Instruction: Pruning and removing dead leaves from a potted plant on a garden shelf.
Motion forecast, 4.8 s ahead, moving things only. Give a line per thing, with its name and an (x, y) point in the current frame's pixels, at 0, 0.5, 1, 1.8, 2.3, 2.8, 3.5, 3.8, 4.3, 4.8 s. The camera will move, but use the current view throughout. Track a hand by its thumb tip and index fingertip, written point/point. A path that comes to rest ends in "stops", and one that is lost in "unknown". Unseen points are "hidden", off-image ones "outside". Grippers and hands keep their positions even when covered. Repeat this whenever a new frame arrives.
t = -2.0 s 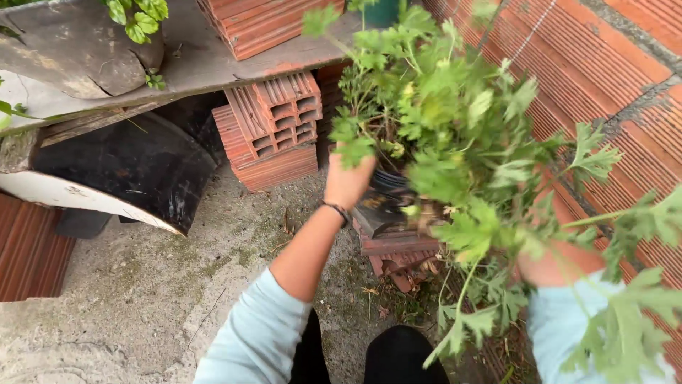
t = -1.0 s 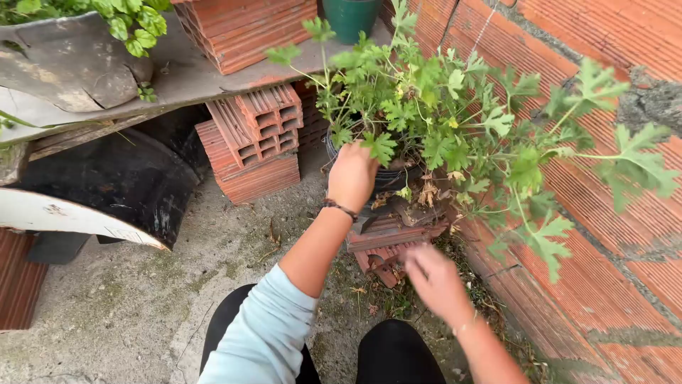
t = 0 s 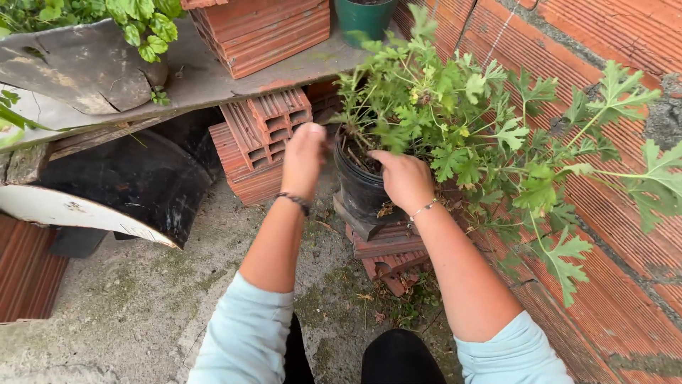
left hand: (321, 130)/(327, 141) (381, 175)/(367, 166) (358, 145)/(352, 153) (363, 149)/(361, 154) (327, 168)/(332, 181) (360, 195)/(356, 199) (363, 160)/(349, 120) stops
right hand: (388, 167)/(380, 160) (394, 170)/(377, 157) (398, 169)/(374, 151) (400, 171)/(378, 153) (397, 171)/(375, 145) (401, 168)/(399, 137) (370, 135)/(382, 122) (396, 131)/(397, 128) (374, 145)/(369, 135) (404, 201)/(404, 211)

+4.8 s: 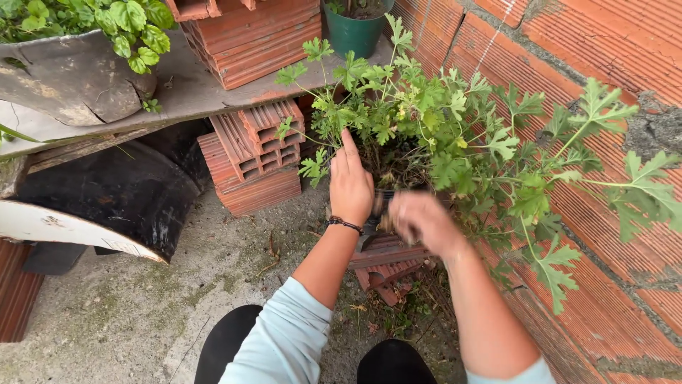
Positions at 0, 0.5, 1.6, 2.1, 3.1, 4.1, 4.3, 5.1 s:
left hand: (360, 170)/(340, 132) (359, 169)/(343, 131) (359, 171)/(347, 131) (358, 171)/(347, 130) (358, 171)/(348, 131) (359, 172)/(352, 133) stops
right hand: (398, 209)/(398, 219) (390, 163)/(384, 153) (391, 174)/(383, 164) (382, 178)/(385, 168) (382, 162)/(385, 159) (395, 135)/(398, 121) (390, 163)/(385, 152) (394, 173)/(396, 173)

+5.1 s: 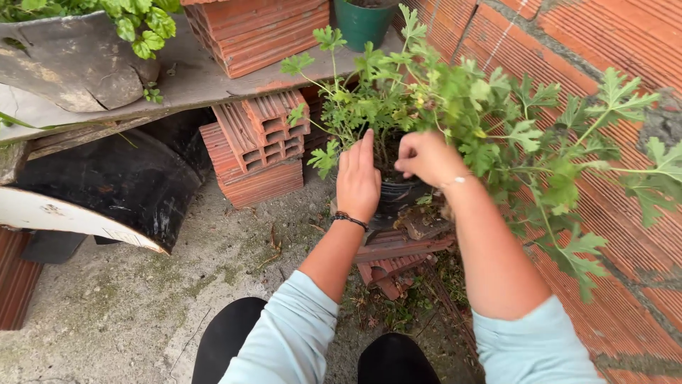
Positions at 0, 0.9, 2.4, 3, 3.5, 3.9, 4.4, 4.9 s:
stem with dried brown leaves: hidden (449, 211) (450, 224) (395, 273) (387, 326) hidden hidden hidden
left hand: (371, 169)/(367, 130) (369, 167)/(372, 133) (428, 163)/(427, 153) (406, 187)/(405, 197) (416, 228)/(410, 239) (392, 268)/(388, 259) (426, 172)/(413, 153) (435, 159)/(422, 149)
right hand: (404, 170)/(406, 170) (441, 209)/(445, 210) (450, 207)/(441, 208) (423, 171)/(417, 158) (414, 169)/(422, 164) (429, 218)/(431, 191) (444, 188)/(458, 187) (439, 201)/(437, 210)

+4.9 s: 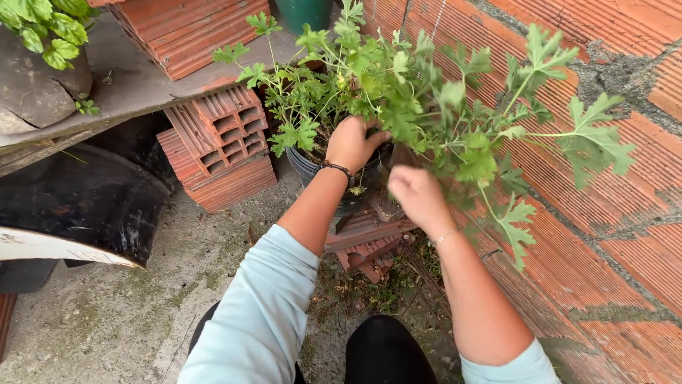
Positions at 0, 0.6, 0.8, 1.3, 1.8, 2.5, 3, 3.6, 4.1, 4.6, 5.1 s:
left hand: (388, 137)/(376, 129) (378, 123)/(371, 123) (375, 121)/(370, 120) (369, 117)/(364, 119) (363, 117)/(361, 116) (359, 115)/(357, 110) (359, 115)/(357, 115) (359, 114)/(356, 117) stops
right hand: (396, 180)/(396, 189) (387, 149)/(396, 156) (381, 162)/(387, 172) (375, 132)/(380, 130) (371, 125)/(371, 121) (382, 181)/(384, 183) (389, 131)/(389, 135) (369, 125)/(371, 122) (393, 182)/(397, 184) (381, 139)/(385, 143) (380, 146)/(379, 148)

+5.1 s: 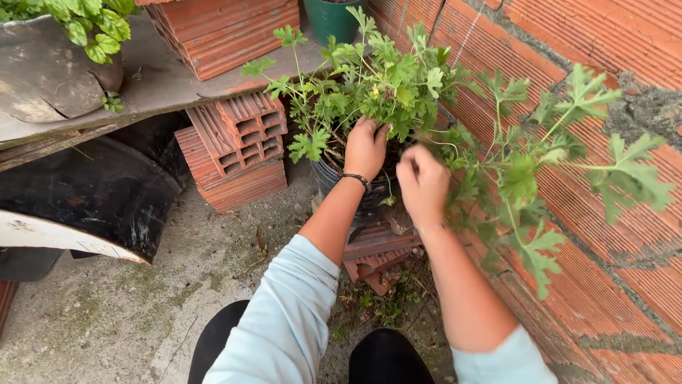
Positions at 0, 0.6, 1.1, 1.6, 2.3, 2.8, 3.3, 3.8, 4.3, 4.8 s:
left hand: (388, 127)/(378, 135) (389, 130)/(379, 137) (400, 149)/(385, 145) (342, 198)/(340, 201) (337, 190)/(334, 194) (372, 182)/(371, 173) (387, 156)/(387, 152) (392, 139)/(386, 141) (398, 141)/(393, 133) (389, 137)/(387, 135)
right hand: (407, 161)/(406, 163) (449, 157)/(460, 154) (427, 235)/(423, 237) (400, 207)/(403, 191) (409, 174)/(412, 184) (402, 226)/(407, 224) (369, 198)/(380, 173) (364, 200)/(379, 175) (365, 201)/(379, 174) (361, 205)/(383, 173)

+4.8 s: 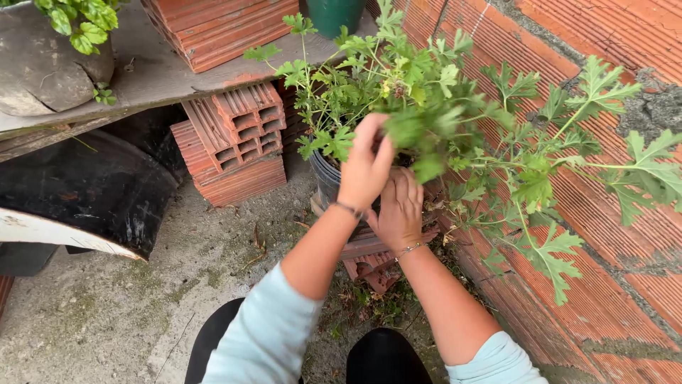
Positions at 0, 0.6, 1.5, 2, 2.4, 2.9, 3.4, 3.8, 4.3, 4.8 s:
left hand: (396, 135)/(393, 132) (369, 243)/(367, 228) (428, 228)/(432, 223) (445, 247)/(439, 246) (472, 243)/(462, 240) (451, 231)/(451, 236) (451, 219)/(447, 221) (454, 189)/(445, 198) (410, 205)/(398, 210) (399, 274)/(392, 250)
right hand: (363, 205)/(387, 172) (383, 212)/(391, 183) (480, 232)/(471, 228) (489, 229)/(477, 229) (484, 233)/(473, 233) (491, 234)/(480, 232) (494, 238)/(482, 241) (489, 238)/(481, 243) (482, 242)/(477, 241) (427, 284)/(430, 274)

